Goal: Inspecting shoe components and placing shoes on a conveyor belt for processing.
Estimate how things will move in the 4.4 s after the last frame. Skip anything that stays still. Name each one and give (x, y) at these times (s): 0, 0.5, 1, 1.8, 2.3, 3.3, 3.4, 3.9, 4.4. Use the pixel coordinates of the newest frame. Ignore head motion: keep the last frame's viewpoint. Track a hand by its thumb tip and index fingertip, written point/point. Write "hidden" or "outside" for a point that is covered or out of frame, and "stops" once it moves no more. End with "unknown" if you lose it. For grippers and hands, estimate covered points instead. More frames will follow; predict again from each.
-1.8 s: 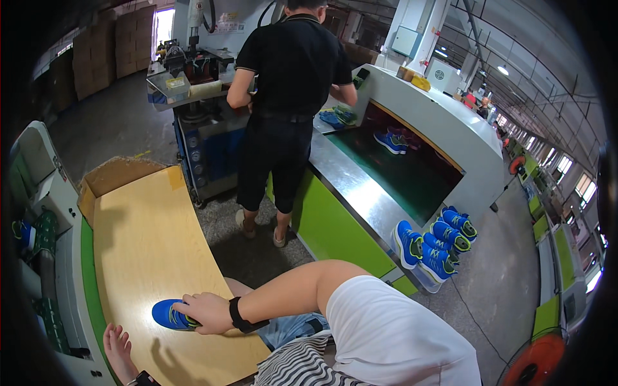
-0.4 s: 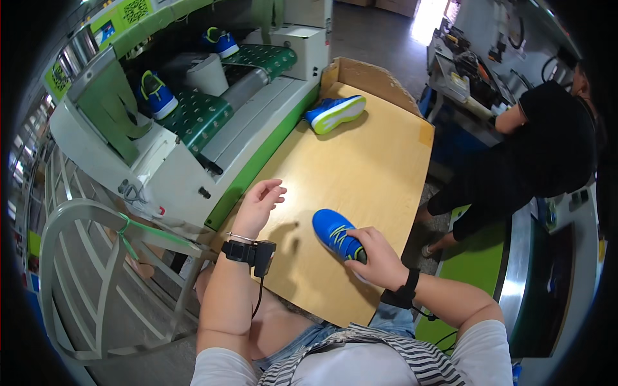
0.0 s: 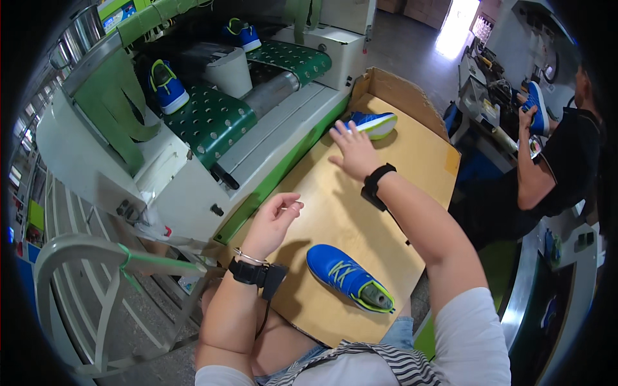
blue sneaker with lime trim: (371, 125) (382, 149) (386, 273) (386, 283) (387, 282) (392, 286) stops
left hand: (298, 206)/(299, 198) (301, 211)/(304, 201) (293, 208)/(296, 201) (285, 198)/(286, 191) (285, 198)/(287, 191) unknown
right hand: (333, 162)/(337, 135) (365, 139)/(395, 134) (368, 287)/(360, 255) (358, 279)/(370, 253) (358, 280)/(371, 253) (362, 279)/(377, 258) stops

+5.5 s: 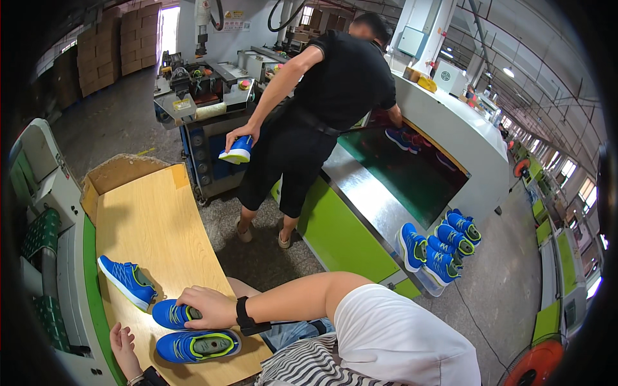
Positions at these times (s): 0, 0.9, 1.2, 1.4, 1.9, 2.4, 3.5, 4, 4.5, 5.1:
blue sneaker with lime trim: hidden (184, 314) (178, 315) (168, 316) (156, 328) (156, 328) hidden hidden hidden hidden
blue sneaker with lime trim: (238, 149) (238, 149) (238, 149) (238, 149) (153, 234) (99, 321) hidden hidden hidden hidden
blue sneaker with lime trim: hidden hidden hidden hidden hidden hidden hidden (130, 247) (162, 275) (168, 279)
left hand: (121, 330)/(119, 324) (121, 329)/(118, 323) (122, 333)/(117, 326) (128, 330)/(123, 323) (129, 320)/(124, 314) (93, 338)/(108, 297) (71, 338)/(63, 319) (97, 322)/(93, 309) (105, 323)/(101, 310) (133, 306)/(128, 306)

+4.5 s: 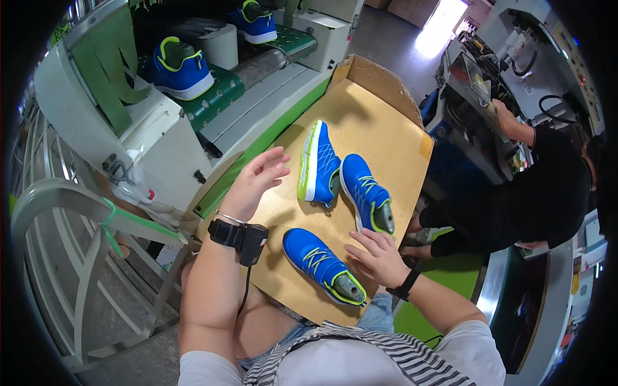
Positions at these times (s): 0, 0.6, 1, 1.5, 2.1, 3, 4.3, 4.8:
blue sneaker with lime trim: (320, 165) (321, 164) (313, 157) (288, 156) (287, 174) (271, 177) hidden hidden
blue sneaker with lime trim: (367, 195) (366, 202) (365, 202) (365, 203) (360, 204) (350, 239) stops
left hand: (279, 163)/(282, 149) (311, 179)/(297, 170) (298, 178)/(297, 175) (295, 172)/(271, 145) (286, 196)/(286, 157) (253, 183)/(259, 154) unknown
right hand: (358, 263)/(348, 247) (366, 225)/(377, 192) (366, 222)/(368, 196) (368, 216)/(382, 191) (363, 216)/(378, 192) (349, 260)/(359, 230) stops

